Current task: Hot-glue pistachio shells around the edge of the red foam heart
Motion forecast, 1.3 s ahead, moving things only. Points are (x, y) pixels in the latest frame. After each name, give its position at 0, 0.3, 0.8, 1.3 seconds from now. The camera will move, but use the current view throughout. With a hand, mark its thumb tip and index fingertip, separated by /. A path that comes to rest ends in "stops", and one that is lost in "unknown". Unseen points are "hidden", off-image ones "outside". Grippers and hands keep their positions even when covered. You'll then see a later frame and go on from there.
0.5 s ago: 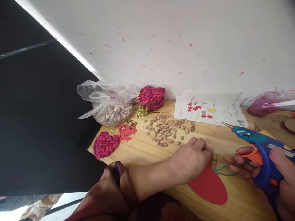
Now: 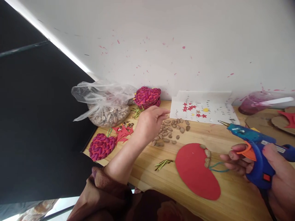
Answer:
left hand: (164, 115)/(170, 113) (156, 110)/(164, 106) (155, 114)/(159, 110) (162, 121)/(169, 121)
right hand: (257, 145)/(236, 147) (259, 145)/(238, 148) (259, 143)/(240, 148) (266, 146)/(241, 146)

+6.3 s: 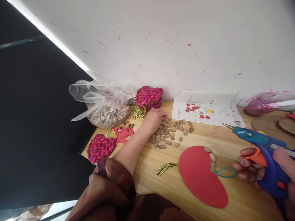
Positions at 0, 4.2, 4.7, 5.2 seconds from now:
blue hot glue gun: (265, 148) (262, 151) (266, 165) (264, 175)
pistachio shell: hidden hidden (192, 133) (198, 141)
left hand: (164, 117)/(167, 117) (163, 127)/(166, 129) (194, 136)/(188, 135) (200, 144)/(193, 145)
right hand: (271, 149)/(249, 152) (260, 152)/(244, 152) (260, 170)/(240, 176) (253, 182)/(241, 179)

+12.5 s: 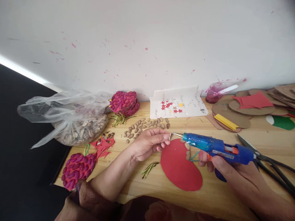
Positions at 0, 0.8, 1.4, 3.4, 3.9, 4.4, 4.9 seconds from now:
blue hot glue gun: (217, 148) (216, 148) (217, 148) hidden (214, 153) stops

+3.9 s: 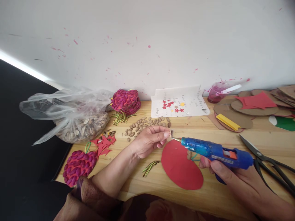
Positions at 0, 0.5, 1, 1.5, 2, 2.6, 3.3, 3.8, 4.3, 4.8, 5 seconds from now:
blue hot glue gun: (216, 153) (216, 153) (216, 153) (220, 140) (217, 136) (213, 136) stops
pistachio shell: (171, 133) (171, 133) (172, 132) (175, 133) hidden hidden hidden (186, 137) (186, 137) hidden hidden
left hand: (171, 134)/(169, 134) (170, 133)/(168, 134) (170, 134)/(168, 134) (171, 134)/(169, 133) (175, 141)/(178, 142) (175, 139)/(176, 140) (176, 139)/(176, 141) (169, 141)/(175, 139) (175, 139)/(178, 140) stops
right hand: (210, 159)/(204, 162) (208, 159)/(203, 162) (209, 160)/(203, 162) (213, 144)/(206, 154) (217, 138)/(206, 157) (213, 139)/(200, 151) (212, 139)/(202, 156) (213, 138)/(206, 158) (212, 138)/(206, 158) (211, 138)/(200, 151) (210, 137)/(199, 150)

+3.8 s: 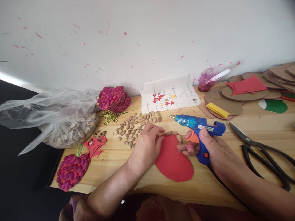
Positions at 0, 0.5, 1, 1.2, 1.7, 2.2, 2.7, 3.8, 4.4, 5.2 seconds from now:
blue hot glue gun: (201, 127) (200, 127) (199, 128) (199, 127) (200, 127) (204, 124) (208, 120) (202, 128) (200, 130) (204, 131)
red foam heart: (173, 159) (173, 159) (173, 159) (173, 159) (175, 159) (175, 159) (175, 158) (172, 157) (168, 162) (166, 163)
pistachio shell: (167, 133) (168, 133) hidden hidden hidden hidden hidden (166, 159) stops
left hand: (159, 136)/(165, 133) (165, 133)/(168, 134) (165, 133)/(169, 135) (165, 133)/(168, 135) (163, 144)/(171, 133) (165, 144)/(171, 133) (164, 144)/(171, 134) (165, 178)/(160, 157) (168, 177)/(159, 150) (152, 164)/(147, 145)
right hand: (200, 130)/(195, 150) (200, 130)/(195, 150) (199, 130)/(189, 143) (198, 129)/(188, 143) (199, 128)/(190, 142) (205, 126)/(193, 133) (208, 121)/(194, 129) (196, 132)/(184, 136) (196, 136)/(188, 138) (199, 136)/(193, 141)

